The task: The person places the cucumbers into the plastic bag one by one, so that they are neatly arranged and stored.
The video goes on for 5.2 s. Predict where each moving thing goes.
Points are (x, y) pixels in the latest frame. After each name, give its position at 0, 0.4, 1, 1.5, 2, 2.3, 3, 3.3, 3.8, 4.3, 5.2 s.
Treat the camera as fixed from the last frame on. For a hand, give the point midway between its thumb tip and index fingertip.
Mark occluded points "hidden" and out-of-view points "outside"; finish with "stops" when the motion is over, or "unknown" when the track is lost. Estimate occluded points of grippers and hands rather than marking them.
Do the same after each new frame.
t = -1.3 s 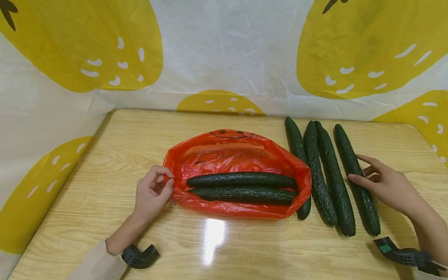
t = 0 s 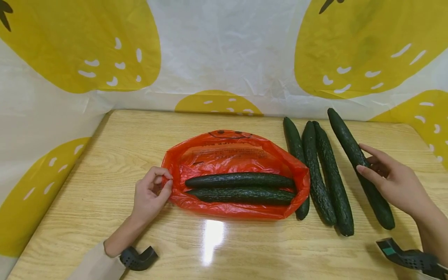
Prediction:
dark green cucumber: (361, 169) (360, 161) (354, 142) (337, 129) (314, 114) (285, 102) (238, 108) (233, 119) (232, 133) (230, 152) (230, 166)
right hand: (366, 156) (368, 152) (366, 142) (349, 133) (326, 123) (300, 119) (256, 125) (251, 132) (251, 144) (248, 157) (241, 167)

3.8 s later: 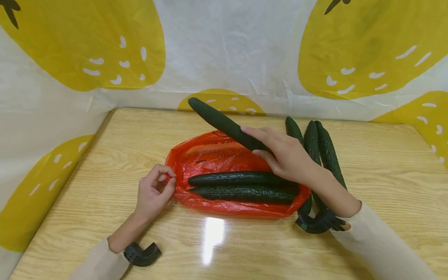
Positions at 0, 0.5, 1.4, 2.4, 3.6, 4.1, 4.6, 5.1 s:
dark green cucumber: (236, 132) (234, 151) (232, 165) (235, 167) stops
right hand: (254, 143) (251, 156) (244, 166) (245, 166) (265, 160) (300, 151) (331, 149) (345, 152)

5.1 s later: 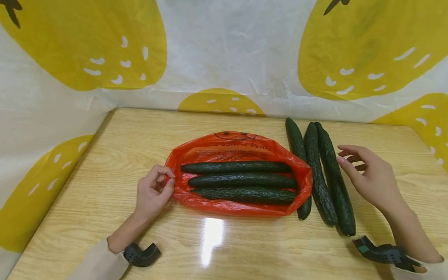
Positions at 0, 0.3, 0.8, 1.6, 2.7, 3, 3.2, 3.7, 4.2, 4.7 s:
dark green cucumber with a knobbed tip: (336, 179) (336, 179) (336, 179) (336, 179) (336, 178) (336, 178) (337, 177) (341, 173) (345, 171) (348, 167)
right hand: (344, 154) (343, 157) (342, 160) (339, 162) (338, 161) (339, 161) (340, 160) (345, 157) (350, 154) (351, 150)

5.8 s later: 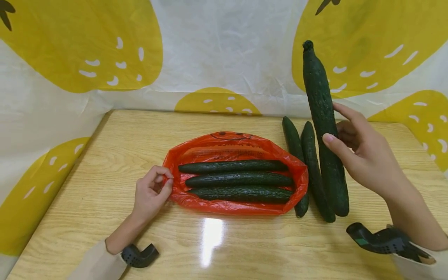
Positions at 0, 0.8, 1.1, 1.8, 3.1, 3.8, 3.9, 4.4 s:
dark green cucumber with a knobbed tip: (326, 129) (279, 112) (264, 112) (234, 108) (223, 128) (225, 144) (227, 146) (225, 154)
right hand: (333, 124) (288, 114) (274, 115) (245, 113) (229, 133) (231, 148) (232, 149) (231, 153)

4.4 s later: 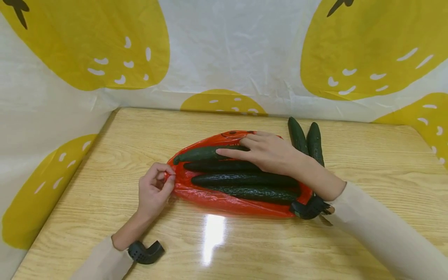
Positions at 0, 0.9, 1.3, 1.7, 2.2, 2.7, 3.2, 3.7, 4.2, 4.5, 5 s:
dark green cucumber: (317, 159) (317, 159) (317, 159) (317, 159) (317, 159) (317, 159) (317, 159) (317, 159) (317, 159) (321, 173) (322, 173)
right hand: (237, 153) (234, 150) (233, 151) (229, 156) (236, 157) (266, 140) (311, 137) (329, 149) (325, 154) (322, 157) (323, 157)

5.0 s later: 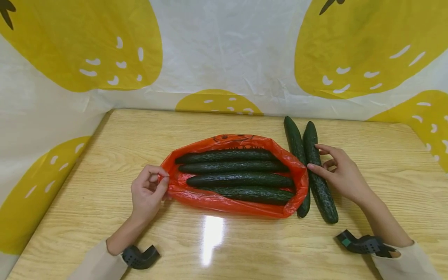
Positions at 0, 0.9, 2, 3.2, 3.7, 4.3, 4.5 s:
dark green cucumber: (316, 173) (329, 172) (341, 170) (344, 142) (331, 123) hidden hidden
right hand: (318, 156) (333, 158) (343, 159) (352, 140) (343, 125) (319, 113) (309, 111)

